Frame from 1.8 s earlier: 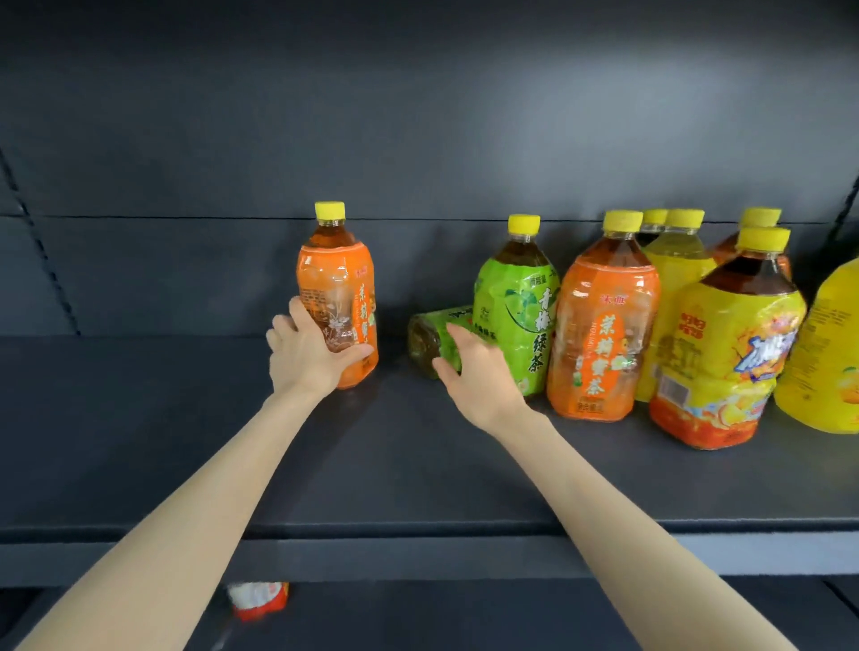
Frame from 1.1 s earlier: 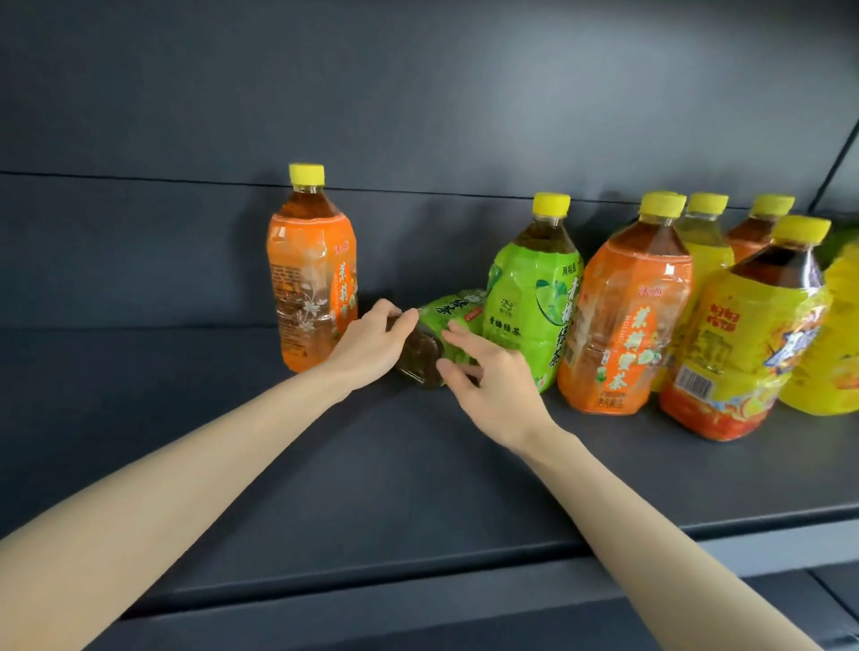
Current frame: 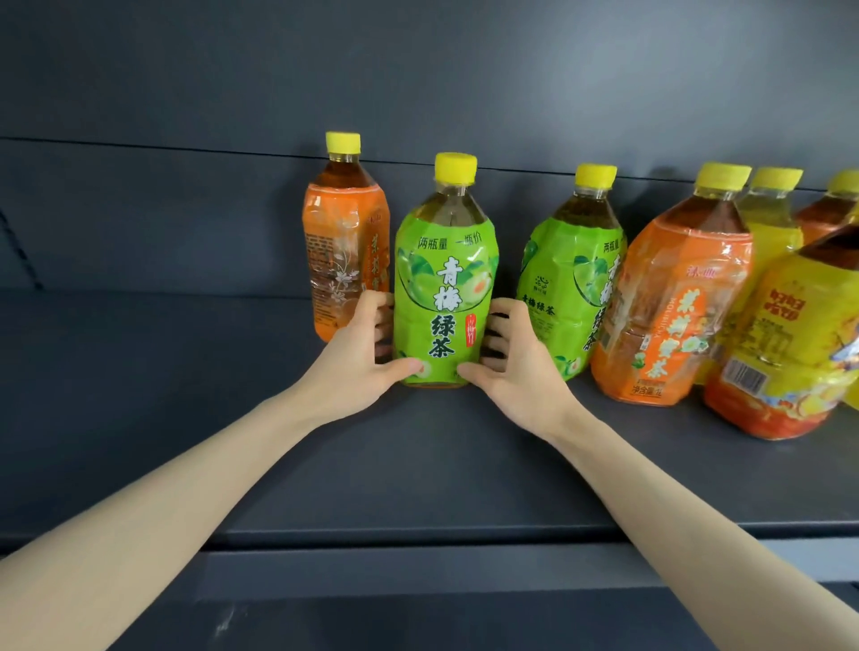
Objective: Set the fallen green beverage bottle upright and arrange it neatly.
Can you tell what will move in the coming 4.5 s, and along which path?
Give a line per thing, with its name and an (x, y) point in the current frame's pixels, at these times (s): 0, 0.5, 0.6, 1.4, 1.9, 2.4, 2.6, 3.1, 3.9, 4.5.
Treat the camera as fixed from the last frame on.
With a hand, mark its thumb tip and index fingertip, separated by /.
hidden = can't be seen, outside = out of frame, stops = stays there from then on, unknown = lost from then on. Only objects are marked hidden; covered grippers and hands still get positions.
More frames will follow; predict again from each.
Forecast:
green plum tea bottle: (446, 282) (444, 277) (444, 277) (416, 284) (416, 284) (416, 284) (416, 284) (416, 284) hidden hidden
yellow-label iced black tea bottle: (795, 329) (795, 329) (795, 329) (795, 329) (806, 327) (840, 346) (848, 349) outside outside outside
left hand: (424, 362)/(406, 304) (425, 356)/(396, 302) (423, 354)/(391, 316) (756, 411)/(744, 410) (832, 351)/(758, 320) outside/(802, 336) outside/(824, 332) outside outside outside
right hand: (457, 367)/(477, 309) (457, 358)/(477, 303) (462, 354)/(479, 308) (854, 384)/(845, 385) outside/(833, 311) outside outside outside outside outside

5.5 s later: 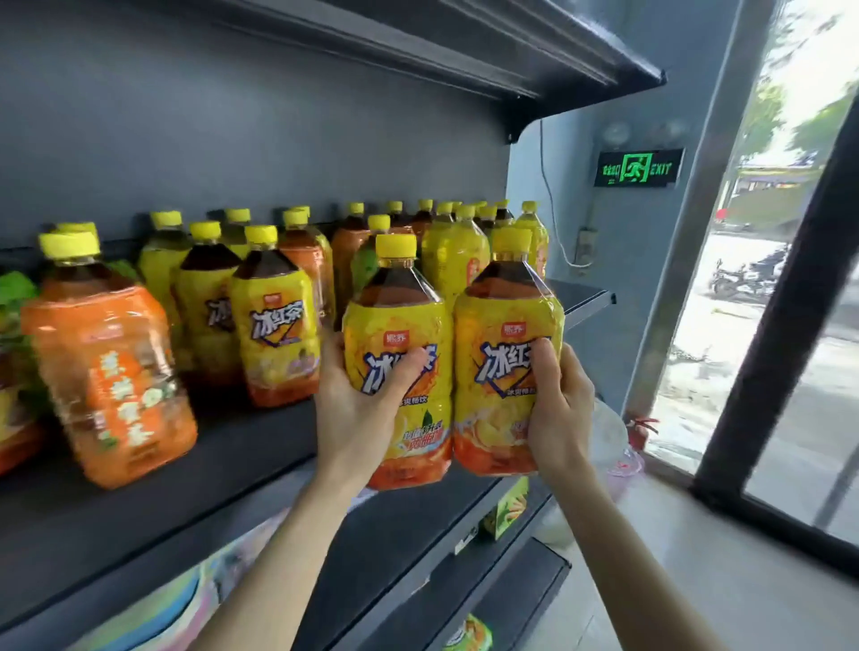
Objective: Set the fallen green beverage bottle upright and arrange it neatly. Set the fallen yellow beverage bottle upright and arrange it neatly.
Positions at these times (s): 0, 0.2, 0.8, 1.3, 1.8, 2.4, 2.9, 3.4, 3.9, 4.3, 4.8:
yellow-label iced black tea bottle: (506, 356) (617, 329) (654, 269) (629, 244) (571, 247) (527, 242) stops
yellow-label iced black tea bottle: (397, 365) (516, 335) (592, 269) (576, 254) (551, 255) (507, 253) (515, 248) stops
yellow pear drink bottle: (529, 242) (529, 242) (529, 242) (529, 242) (529, 242) (529, 242) (529, 242) (529, 242) (533, 255) (540, 256) (544, 260)
yellow pear drink bottle: (460, 255) (460, 255) (460, 255) (460, 255) (460, 255) (460, 255) (460, 255) (460, 255) (460, 255) (460, 255) (469, 276)
left hand: (421, 353)/(379, 318) (554, 319)/(507, 306) (621, 254)/(587, 247) (605, 240)/(570, 237) (587, 239)/(543, 241) (536, 238)/(501, 237) (546, 254)/(522, 247) (526, 267)/(519, 267) (503, 268)/(473, 259) (508, 279)/(499, 275) (509, 273)/(449, 274)
right hand: (534, 338)/(516, 349) (644, 315)/(622, 327) (669, 257)/(651, 267) (640, 234)/(622, 242) (576, 240)/(565, 240) (533, 236)/(520, 238) (549, 243)/(541, 244) (551, 251)/(542, 249) (540, 257)/(529, 250) (540, 259)/(536, 253) (545, 266)/(533, 258)

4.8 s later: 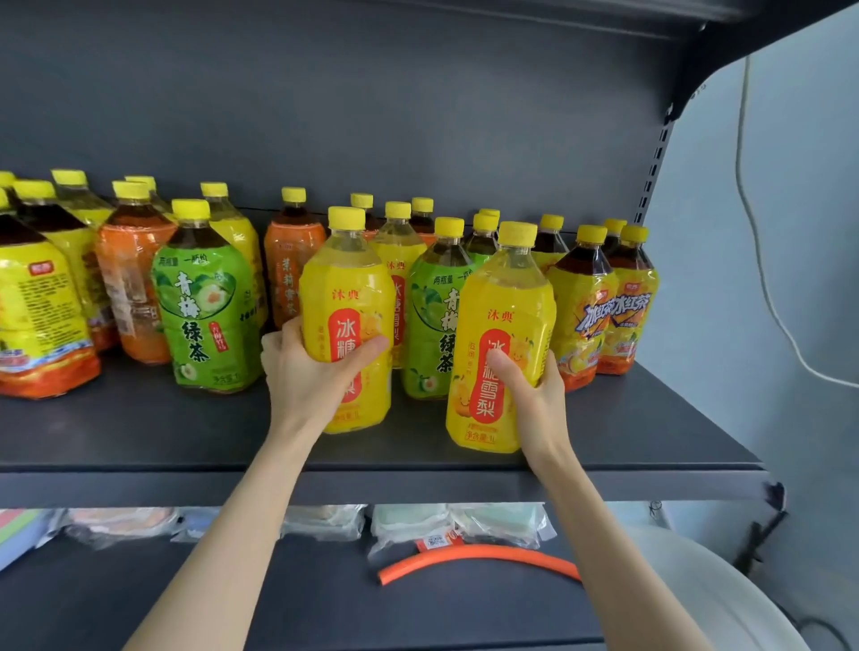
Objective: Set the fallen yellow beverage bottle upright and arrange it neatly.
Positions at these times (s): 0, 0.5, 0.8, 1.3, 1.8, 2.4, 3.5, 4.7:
yellow pear drink bottle: (501, 342) (462, 355) (306, 351) (15, 358) (98, 315) (104, 302) (136, 272) (136, 272)
yellow pear drink bottle: (346, 325) (328, 355) (117, 366) outside outside outside outside outside
yellow-label iced black tea bottle: (36, 302) (36, 302) (36, 302) (36, 302) (36, 302) (36, 302) (47, 292) outside
left hand: (386, 342)/(320, 311) (355, 374)/(305, 333) (128, 391)/(104, 339) outside outside outside outside outside
right hand: (490, 355)/(506, 333) (460, 364)/(459, 344) (267, 367)/(297, 340) outside/(3, 339) outside/(90, 301) (13, 303)/(98, 294) outside/(45, 316) outside

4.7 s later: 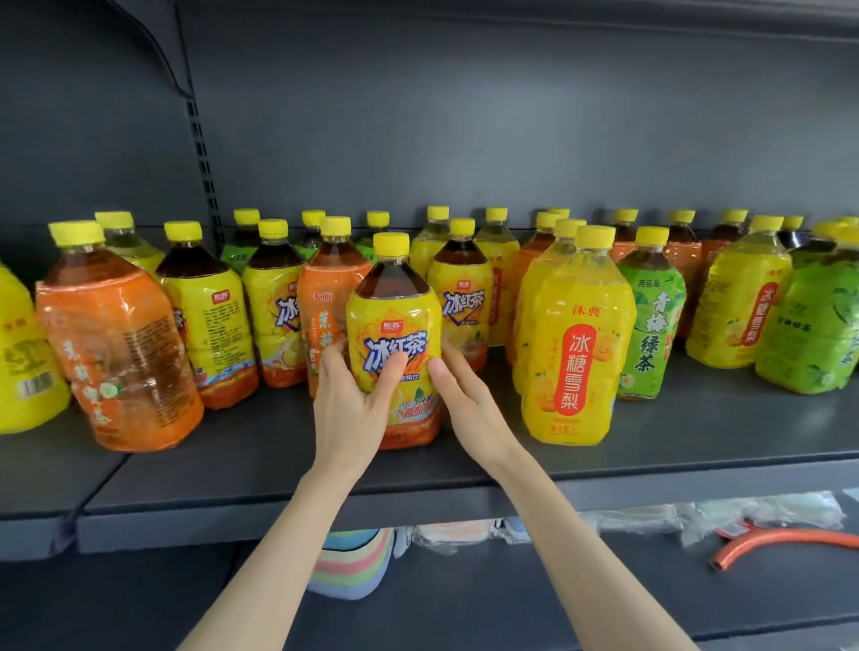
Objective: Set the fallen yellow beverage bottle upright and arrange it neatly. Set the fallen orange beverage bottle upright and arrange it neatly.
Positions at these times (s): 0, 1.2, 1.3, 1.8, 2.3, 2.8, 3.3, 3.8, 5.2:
yellow-label iced black tea bottle: (393, 346) (347, 350) (345, 353) (562, 398) outside outside outside outside outside
yellow-label iced black tea bottle: (460, 298) (448, 346) (452, 352) (717, 412) outside outside outside outside outside
left hand: (402, 351)/(364, 337) (346, 350)/(328, 333) (342, 353)/(328, 333) (561, 399)/(539, 370) outside outside outside outside outside/(803, 293)
right hand: (426, 359)/(421, 335) (428, 345)/(464, 333) (435, 345)/(469, 336) (753, 407)/(709, 399) outside outside outside outside outside/(858, 301)

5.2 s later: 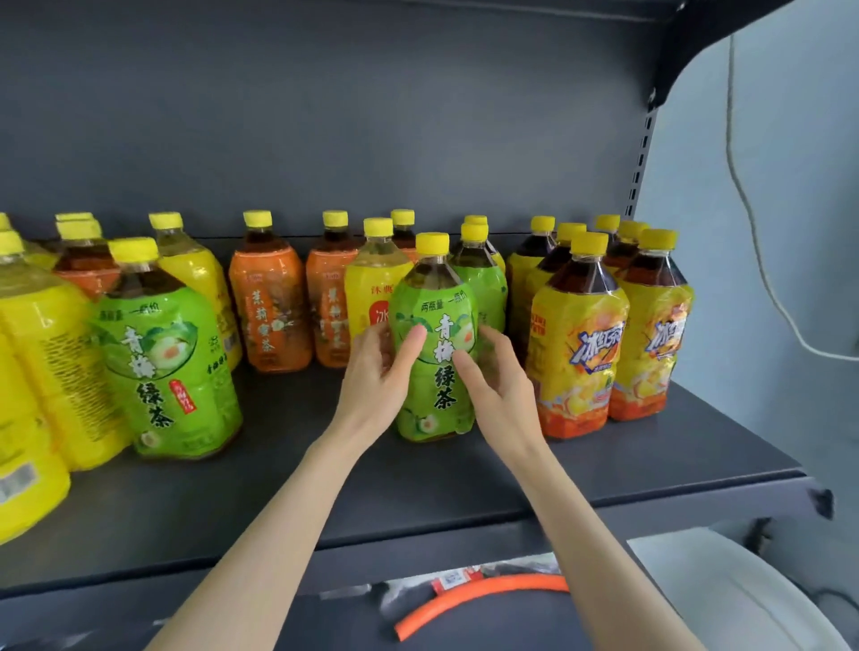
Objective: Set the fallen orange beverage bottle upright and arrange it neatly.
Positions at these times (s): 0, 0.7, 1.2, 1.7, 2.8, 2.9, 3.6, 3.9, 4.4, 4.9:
green plum tea bottle: (434, 342) (362, 347) (358, 352) (353, 370) outside outside outside outside outside outside
green plum tea bottle: (481, 289) (470, 313) (459, 345) (456, 364) outside outside outside outside outside outside
left hand: (424, 324)/(411, 313) (364, 322)/(339, 320) (360, 328)/(341, 321) (361, 374)/(339, 346) unknown
right hand: (453, 351)/(469, 321) (445, 311)/(518, 289) (435, 357)/(486, 313) (437, 367)/(473, 339) outside outside outside outside outside outside

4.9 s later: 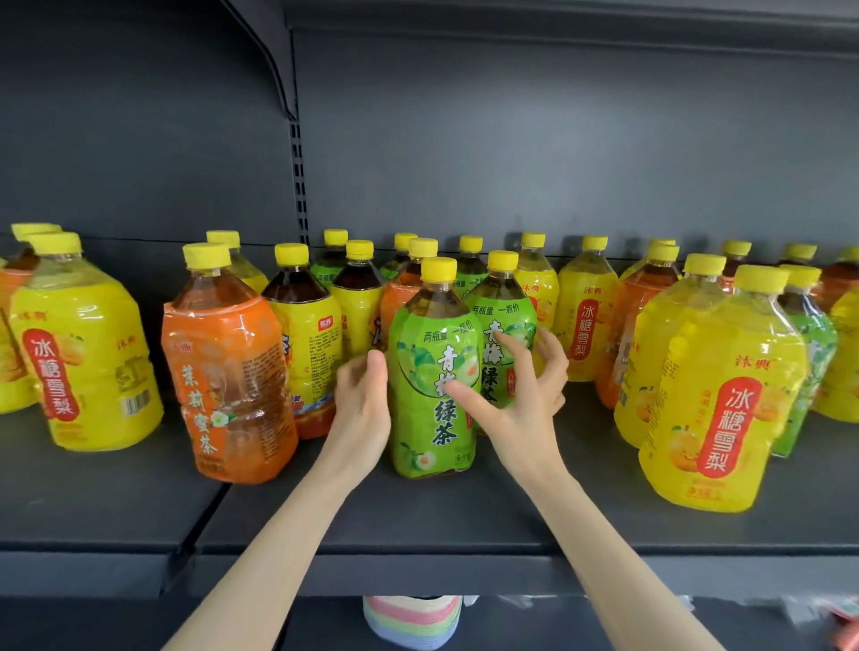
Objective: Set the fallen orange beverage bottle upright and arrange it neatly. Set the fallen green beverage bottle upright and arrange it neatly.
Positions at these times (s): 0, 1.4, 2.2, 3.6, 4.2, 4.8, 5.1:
green plum tea bottle: (435, 372) (443, 370) (420, 334) (420, 334) (420, 334) hidden hidden
orange jasmine tea bottle: (403, 298) (346, 388) (359, 395) outside outside outside outside
orange jasmine tea bottle: (228, 369) (228, 369) (228, 369) (737, 610) outside outside (795, 352)
left hand: (374, 347)/(374, 337) (340, 264)/(349, 284) (301, 304)/(307, 281) outside/(707, 549) outside outside/(848, 340) outside/(783, 325)
right hand: (441, 387)/(483, 332) (434, 332)/(462, 296) (325, 420)/(383, 340) outside outside outside outside

